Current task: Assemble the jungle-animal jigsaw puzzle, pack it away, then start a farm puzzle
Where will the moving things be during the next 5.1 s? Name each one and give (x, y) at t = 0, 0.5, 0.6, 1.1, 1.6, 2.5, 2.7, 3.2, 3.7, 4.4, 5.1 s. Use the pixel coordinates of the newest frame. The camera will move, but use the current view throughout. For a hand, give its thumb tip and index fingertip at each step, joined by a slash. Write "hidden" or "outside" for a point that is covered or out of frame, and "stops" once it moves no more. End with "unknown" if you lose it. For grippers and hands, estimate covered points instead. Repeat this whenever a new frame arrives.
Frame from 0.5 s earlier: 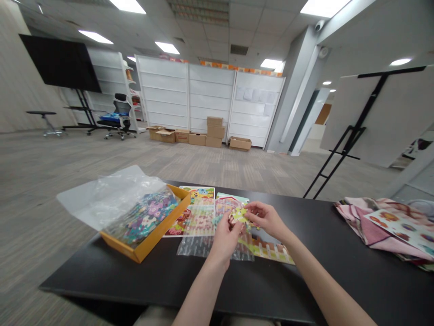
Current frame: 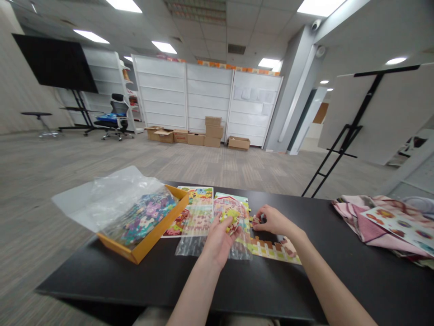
clear plastic bag: (202, 232) (202, 232) (202, 232) (202, 232) (202, 232) (202, 232) (202, 232) (206, 230) (207, 223) (222, 222) (217, 226)
handful of puzzle pieces: (231, 220) (232, 222) (234, 222) (235, 229) (233, 226) (235, 220) (235, 218) (255, 203) (243, 220) hidden hidden
pink and yellow puzzle piece: (255, 220) (260, 209) (251, 211) hidden hidden hidden hidden hidden hidden hidden hidden
left hand: (234, 217)/(225, 212) (229, 210)/(229, 210) (231, 209)/(232, 210) (239, 220)/(228, 210) (238, 220)/(229, 212) (244, 226)/(232, 209) (239, 220)/(229, 207) (237, 234)/(236, 234) (232, 220)/(235, 223) (216, 217)/(216, 223) (231, 237)/(232, 239)
right hand: (254, 228)/(258, 221) (260, 206)/(263, 205) (254, 208)/(254, 206) (274, 226)/(277, 220) (286, 248)/(282, 232) (239, 213)/(243, 211) (239, 223)/(238, 215) (258, 199)/(258, 198) (242, 219)/(243, 216) (255, 209)/(253, 208) (266, 258)/(260, 241)

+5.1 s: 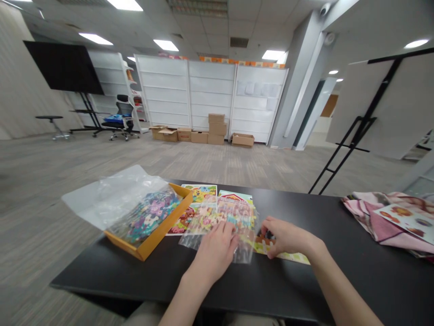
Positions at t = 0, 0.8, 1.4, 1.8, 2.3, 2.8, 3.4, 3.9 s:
fence-picture puzzle strip: (279, 253) (287, 247) (271, 226) (255, 223) (262, 214) (249, 220) (241, 217) (254, 203)
left hand: (234, 235)/(235, 238) (242, 241)/(239, 234) (250, 234)/(249, 225) (257, 238)/(254, 227) (250, 228)/(247, 229) (251, 230)/(250, 226) (236, 216)/(238, 205) (243, 236)/(242, 235)
right hand: (271, 257)/(264, 239) (276, 248)/(276, 237) (266, 214)/(267, 209) (253, 208)/(255, 202) (260, 202)/(260, 199) (245, 210)/(246, 210) (245, 214)/(246, 210) (260, 199)/(264, 197)

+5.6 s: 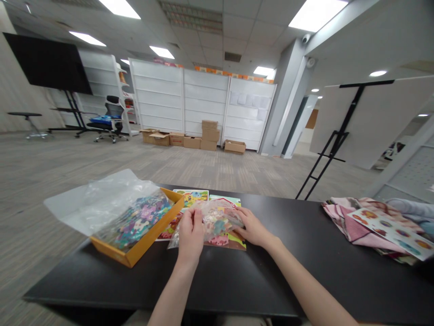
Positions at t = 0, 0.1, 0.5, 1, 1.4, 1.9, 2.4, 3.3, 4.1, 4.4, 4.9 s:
clear plastic bag: hidden hidden (209, 221) (201, 225) (213, 230) (213, 233) (212, 233) (210, 234) (206, 228) stops
barn-picture puzzle section: (226, 224) (226, 224) (229, 223) (258, 231) (258, 230) (259, 235) (259, 234) (257, 242) stops
mint and red puzzle corner: hidden hidden hidden hidden hidden (267, 210) (260, 206) (266, 206) (244, 220) hidden hidden
right hand: (234, 226)/(231, 212) (232, 229)/(229, 212) (238, 229)/(236, 218) (265, 224)/(264, 223) (257, 210)/(262, 207) (263, 214)/(267, 209) (256, 209)/(257, 207) (260, 204)/(262, 204) (242, 223)/(242, 224) (232, 226)/(237, 224) (249, 207)/(249, 206)

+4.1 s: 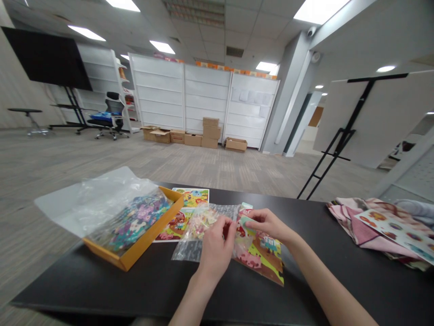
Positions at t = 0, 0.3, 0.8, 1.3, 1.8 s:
right hand: (245, 225)/(244, 226) (234, 228)/(239, 225) (251, 207)/(251, 206) (248, 209)/(253, 206) (250, 207)/(254, 209)

